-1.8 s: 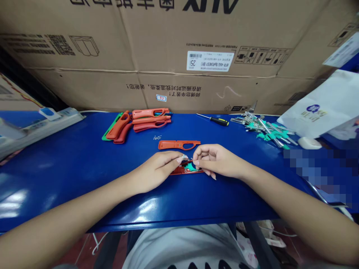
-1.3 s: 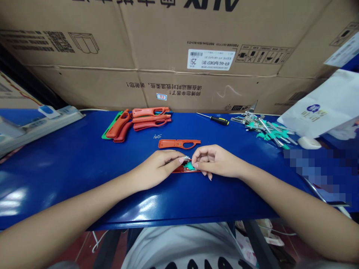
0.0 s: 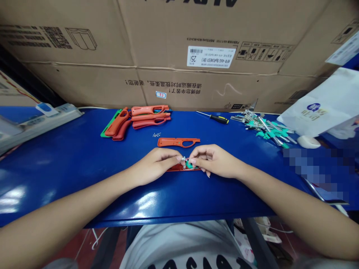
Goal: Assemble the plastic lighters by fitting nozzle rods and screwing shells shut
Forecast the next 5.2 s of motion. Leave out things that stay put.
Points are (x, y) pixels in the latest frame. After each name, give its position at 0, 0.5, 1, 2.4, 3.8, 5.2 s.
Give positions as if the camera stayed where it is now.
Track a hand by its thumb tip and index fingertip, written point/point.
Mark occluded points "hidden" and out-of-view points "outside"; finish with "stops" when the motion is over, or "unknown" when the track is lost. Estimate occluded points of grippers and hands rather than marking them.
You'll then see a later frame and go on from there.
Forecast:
right hand: (187, 163)/(190, 164) (187, 164)/(189, 165) (186, 165)/(190, 167) (188, 168)/(190, 172) (191, 158)/(187, 161) (190, 163)/(186, 167)

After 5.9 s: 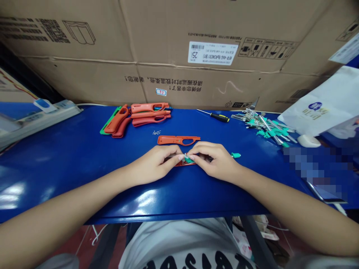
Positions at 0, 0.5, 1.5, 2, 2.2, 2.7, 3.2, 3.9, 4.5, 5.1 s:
orange lighter body with green trigger and nozzle rod: (185, 161) (184, 160) (179, 160) (176, 159) (177, 161) (178, 161) (179, 162) (179, 158) stops
left hand: (185, 157)/(182, 164) (183, 159)/(182, 164) (173, 164)/(172, 164) (172, 162)/(174, 161) (173, 164)/(174, 163) (171, 164)/(172, 164) (176, 165)/(179, 165) (170, 162)/(172, 162) (176, 162)/(181, 162) (175, 162)/(179, 162)
right hand: (191, 157)/(187, 160) (191, 159)/(187, 161) (190, 171)/(180, 163) (189, 172)/(177, 161) (190, 166)/(178, 157) (190, 167)/(178, 159) (192, 168)/(178, 162) (194, 162)/(182, 155) (193, 164)/(180, 159) (192, 169)/(179, 161)

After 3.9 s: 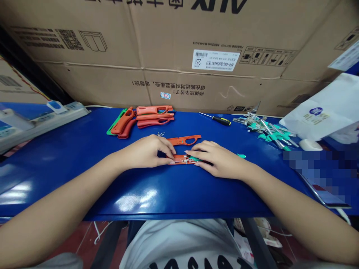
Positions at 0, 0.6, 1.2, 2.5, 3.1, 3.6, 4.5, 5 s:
left hand: (174, 162)/(175, 163) (179, 163)/(183, 163) (178, 163)/(182, 163) (183, 162)/(188, 163) (183, 165)/(191, 165) stops
right hand: (196, 163)/(185, 156) (196, 166)/(183, 160) (194, 170)/(182, 162) (198, 160)/(198, 162) (199, 162)/(198, 164) (201, 161)/(200, 164) (202, 164)/(198, 167) (202, 164)/(198, 167)

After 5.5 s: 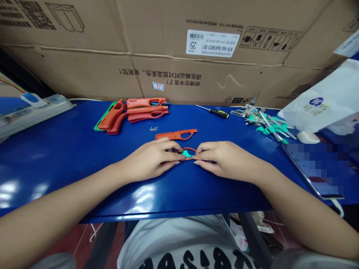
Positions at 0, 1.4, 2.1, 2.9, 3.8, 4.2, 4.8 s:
orange lighter cover shell: (176, 135) (176, 135) (176, 135) (176, 135) (175, 136) (175, 135) (190, 142)
left hand: (178, 160)/(189, 160) (178, 161)/(186, 160) (178, 162)/(186, 161) (178, 161)/(185, 161) (168, 143)/(167, 140) (165, 139)/(168, 141) (173, 141)/(179, 136)
right hand: (197, 162)/(195, 165) (195, 165)/(193, 168) (195, 165)/(193, 169) (196, 165)/(193, 168) (200, 150)/(199, 151) (198, 153)/(200, 153) (194, 149)/(193, 139)

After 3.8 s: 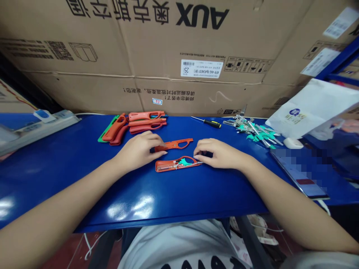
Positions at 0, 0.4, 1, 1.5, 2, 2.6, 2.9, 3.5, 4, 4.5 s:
orange lighter body with green trigger and nozzle rod: (178, 164) (176, 164) (178, 165) (178, 165) (178, 166) (176, 166) (178, 165) (180, 162) (178, 156) (177, 167)
orange lighter cover shell: (173, 145) (173, 144) (186, 150) (181, 154) (178, 162) (177, 163) (178, 162) (180, 160) (178, 155) (178, 166)
left hand: (166, 152)/(165, 149) (164, 148)/(166, 150) (171, 149)/(176, 145) (177, 159)/(177, 150) (171, 170)/(171, 165) (169, 171)/(171, 163) (172, 171)/(173, 163) (176, 167)/(172, 168) (176, 161)/(169, 167) (180, 174)/(175, 172)
right hand: (196, 157)/(195, 159) (195, 160)/(196, 161) (190, 156)/(189, 147) (188, 162)/(185, 149) (184, 172)/(181, 159) (186, 168)/(180, 159) (188, 169)/(180, 159) (189, 164)/(189, 164) (193, 156)/(190, 153) (187, 170)/(185, 162)

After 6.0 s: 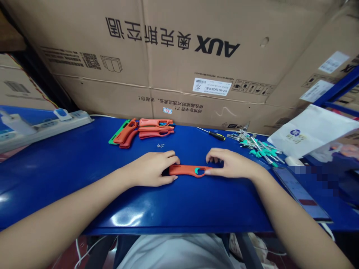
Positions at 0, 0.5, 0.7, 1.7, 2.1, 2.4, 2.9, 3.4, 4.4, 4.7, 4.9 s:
orange lighter body with green trigger and nozzle rod: (188, 172) (197, 176) (196, 176) (201, 179) stops
orange lighter cover shell: (188, 170) (197, 175) (196, 174) (201, 178) stops
black and yellow screwdriver: (213, 134) (209, 135) (189, 141) (213, 140) (212, 145) (207, 146) (208, 149) (210, 149) (212, 146) stops
small silver screw: hidden hidden hidden (185, 161) (188, 166) (191, 165) (191, 165) (186, 170) stops
left hand: (174, 177)/(177, 168) (185, 183)/(186, 174) (184, 182)/(185, 174) (191, 181)/(192, 166) (187, 174)/(190, 167) (178, 164)/(182, 162) (177, 165)/(181, 164) (182, 171)/(188, 162) (189, 171)/(188, 172) stops
right hand: (205, 172)/(209, 165) (213, 139)/(213, 139) (194, 143)/(193, 142) (225, 127)/(218, 134) (221, 130)/(217, 136) (212, 137)/(211, 137) (211, 138)/(211, 140) (218, 136)/(215, 138) (223, 133)/(218, 135) stops

